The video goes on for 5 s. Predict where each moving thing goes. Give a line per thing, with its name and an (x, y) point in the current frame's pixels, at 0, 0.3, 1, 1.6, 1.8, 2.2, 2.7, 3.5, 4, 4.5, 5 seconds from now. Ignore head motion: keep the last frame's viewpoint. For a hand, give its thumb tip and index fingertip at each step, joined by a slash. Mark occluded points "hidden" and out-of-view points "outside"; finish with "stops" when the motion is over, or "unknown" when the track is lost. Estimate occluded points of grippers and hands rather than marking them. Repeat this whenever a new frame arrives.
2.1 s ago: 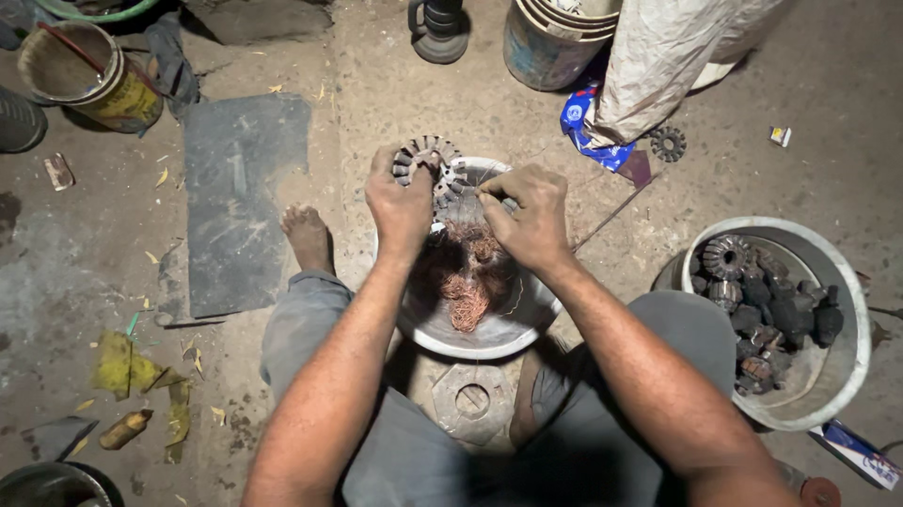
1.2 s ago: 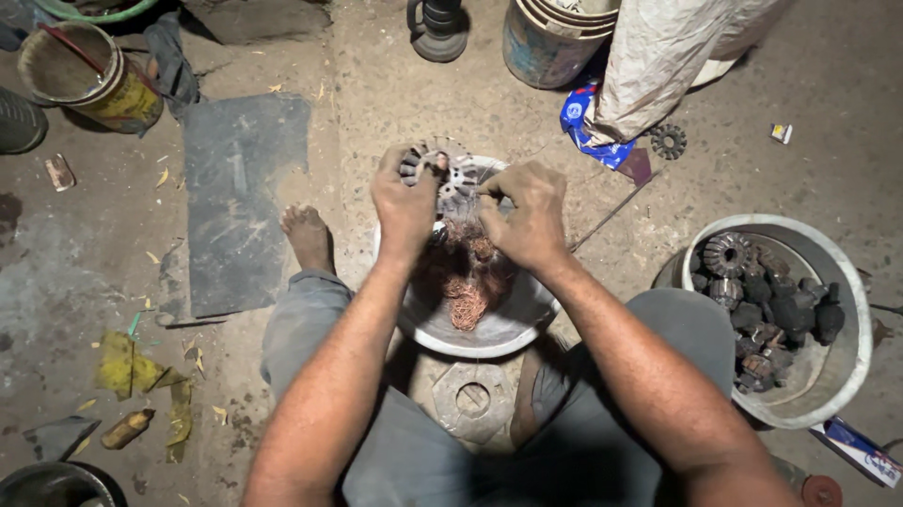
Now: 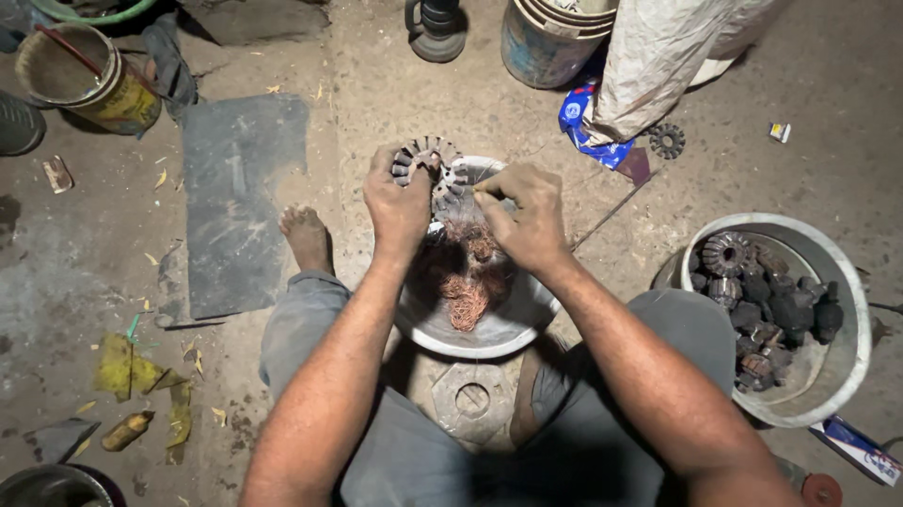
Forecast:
round slotted metal stator: (429, 170) (441, 179) (432, 173) (439, 178) stops
left hand: (427, 161)/(417, 155) (441, 167)/(434, 160) (433, 162)/(427, 159) (440, 165)/(434, 159) (437, 164)/(430, 157) (433, 172)/(428, 158) (438, 166)/(433, 161) (444, 170)/(437, 163) (441, 169)/(433, 165) (437, 166)/(433, 160) (436, 166)/(428, 159)

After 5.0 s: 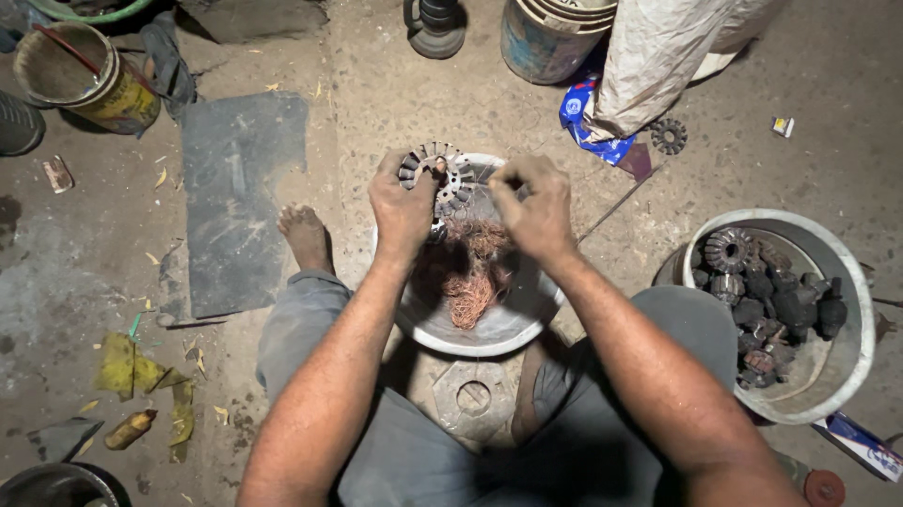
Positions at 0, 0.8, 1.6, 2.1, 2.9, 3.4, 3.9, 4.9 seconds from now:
round slotted metal stator: (436, 177) (438, 179) (432, 173) (429, 174) (415, 165) (434, 174) (443, 177) (416, 167)
thin crinkled copper wire: (484, 211) (477, 217) (487, 205) (476, 212) (482, 210) (469, 226) (478, 223) (474, 218)
left hand: (434, 165)/(427, 158) (440, 168)/(435, 161) (433, 162)/(425, 155) (428, 165)/(422, 155) (410, 154)/(408, 143) (428, 158)/(430, 151) (442, 169)/(440, 155) (420, 155)/(415, 152)
right hand: (495, 189)/(497, 192) (482, 200)/(475, 185) (501, 181)/(503, 186) (488, 193)/(486, 191) (500, 193)/(501, 192) (468, 206)/(470, 214) (481, 208)/(479, 204) (490, 199)/(489, 197)

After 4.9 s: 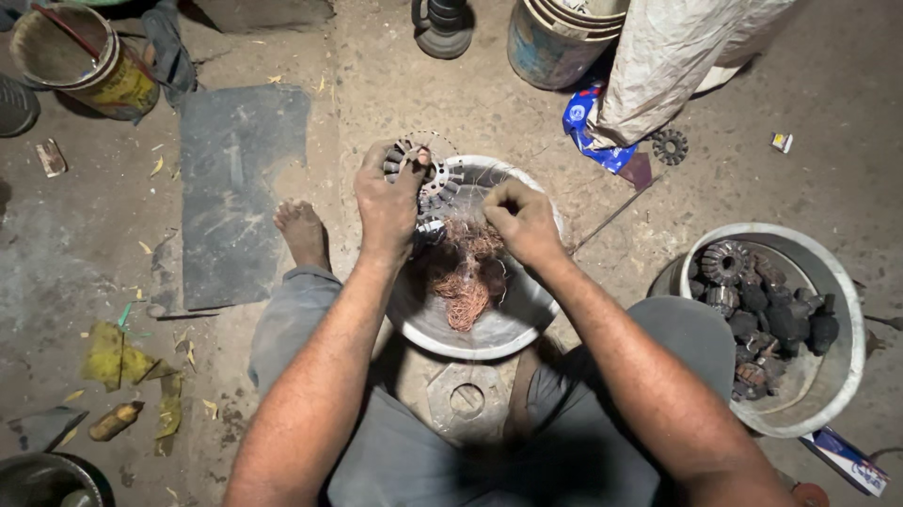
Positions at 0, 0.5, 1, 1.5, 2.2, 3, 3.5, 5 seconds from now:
round slotted metal stator: (419, 169) (429, 173) (423, 176) (423, 170) (431, 172) (439, 181) (418, 168) (428, 172)
left hand: (423, 157)/(418, 153) (426, 167)/(420, 155) (424, 158)/(418, 152) (425, 158)/(420, 152) (430, 161)/(424, 156) (437, 171)/(433, 163) (420, 158)/(415, 154) (430, 163)/(424, 157)
right hand: (491, 204)/(490, 202) (476, 209)/(474, 202) (482, 205)/(477, 191) (487, 201)/(491, 209) (485, 206)/(481, 198) (487, 202)/(488, 200) (507, 194)/(505, 189) (486, 205)/(488, 195)

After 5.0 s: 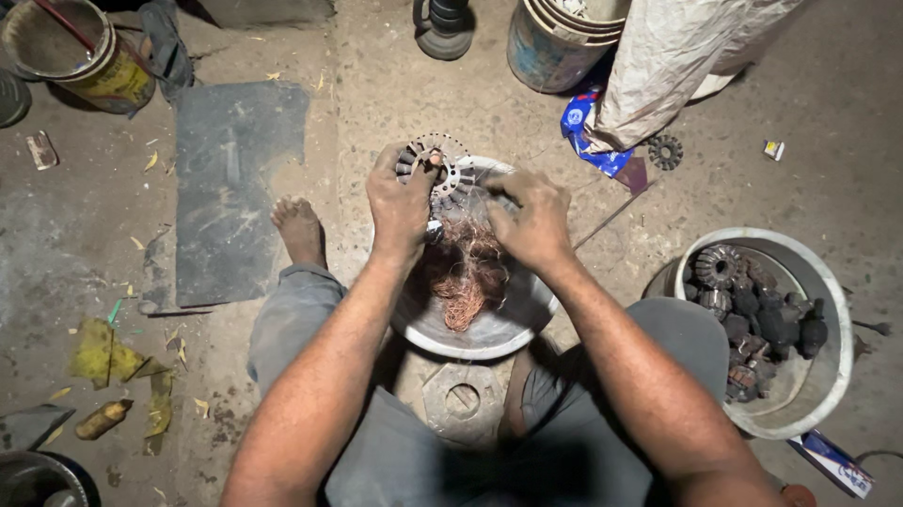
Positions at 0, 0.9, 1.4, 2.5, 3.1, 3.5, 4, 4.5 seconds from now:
right hand: (491, 204)/(492, 193) (495, 203)/(500, 201) (481, 200)/(483, 201) (484, 212)/(488, 208) (490, 208)/(498, 209) (474, 208)/(477, 196) (495, 211)/(498, 213) (477, 204)/(478, 192)

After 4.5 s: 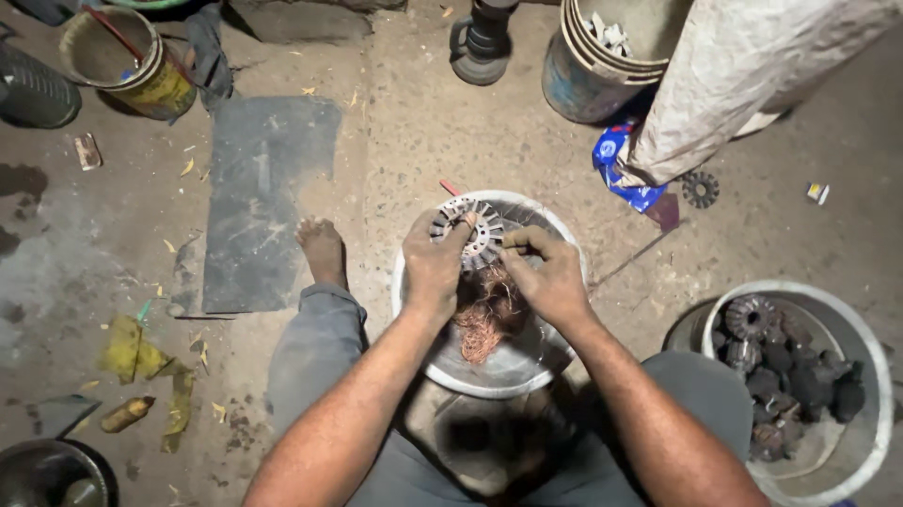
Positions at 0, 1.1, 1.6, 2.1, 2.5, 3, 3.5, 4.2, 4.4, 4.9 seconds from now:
round slotted metal stator: (467, 232) (481, 222) (477, 225) (481, 227) (469, 219) (465, 219) (452, 221) (467, 218) (472, 226) (471, 226)
left hand: (470, 222)/(465, 212) (479, 211)/(477, 198) (480, 215)/(474, 210) (480, 216)/(478, 211) (463, 211)/(461, 199) (465, 212)/(463, 204) (450, 204)/(454, 203) (463, 210)/(460, 202) (471, 213)/(467, 205) (470, 214)/(467, 208)
right hand: (506, 256)/(507, 243) (533, 246)/(534, 248) (518, 252)/(516, 246) (523, 255)/(520, 251) (542, 248)/(540, 255) (514, 254)/(515, 246) (530, 254)/(527, 259) (525, 256)/(518, 253) (534, 249)/(529, 250) (520, 256)/(515, 254)

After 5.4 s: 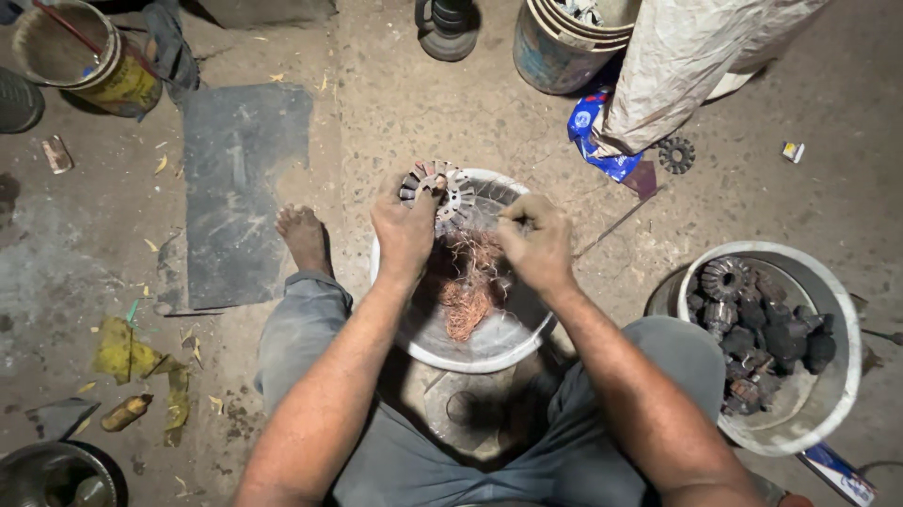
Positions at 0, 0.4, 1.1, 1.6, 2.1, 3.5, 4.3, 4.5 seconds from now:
right hand: (502, 224)/(502, 229) (481, 229)/(476, 217) (494, 230)/(495, 230) (491, 231)/(488, 230) (481, 232)/(477, 215) (483, 233)/(479, 225) (495, 226)/(488, 227) (485, 234)/(480, 226)

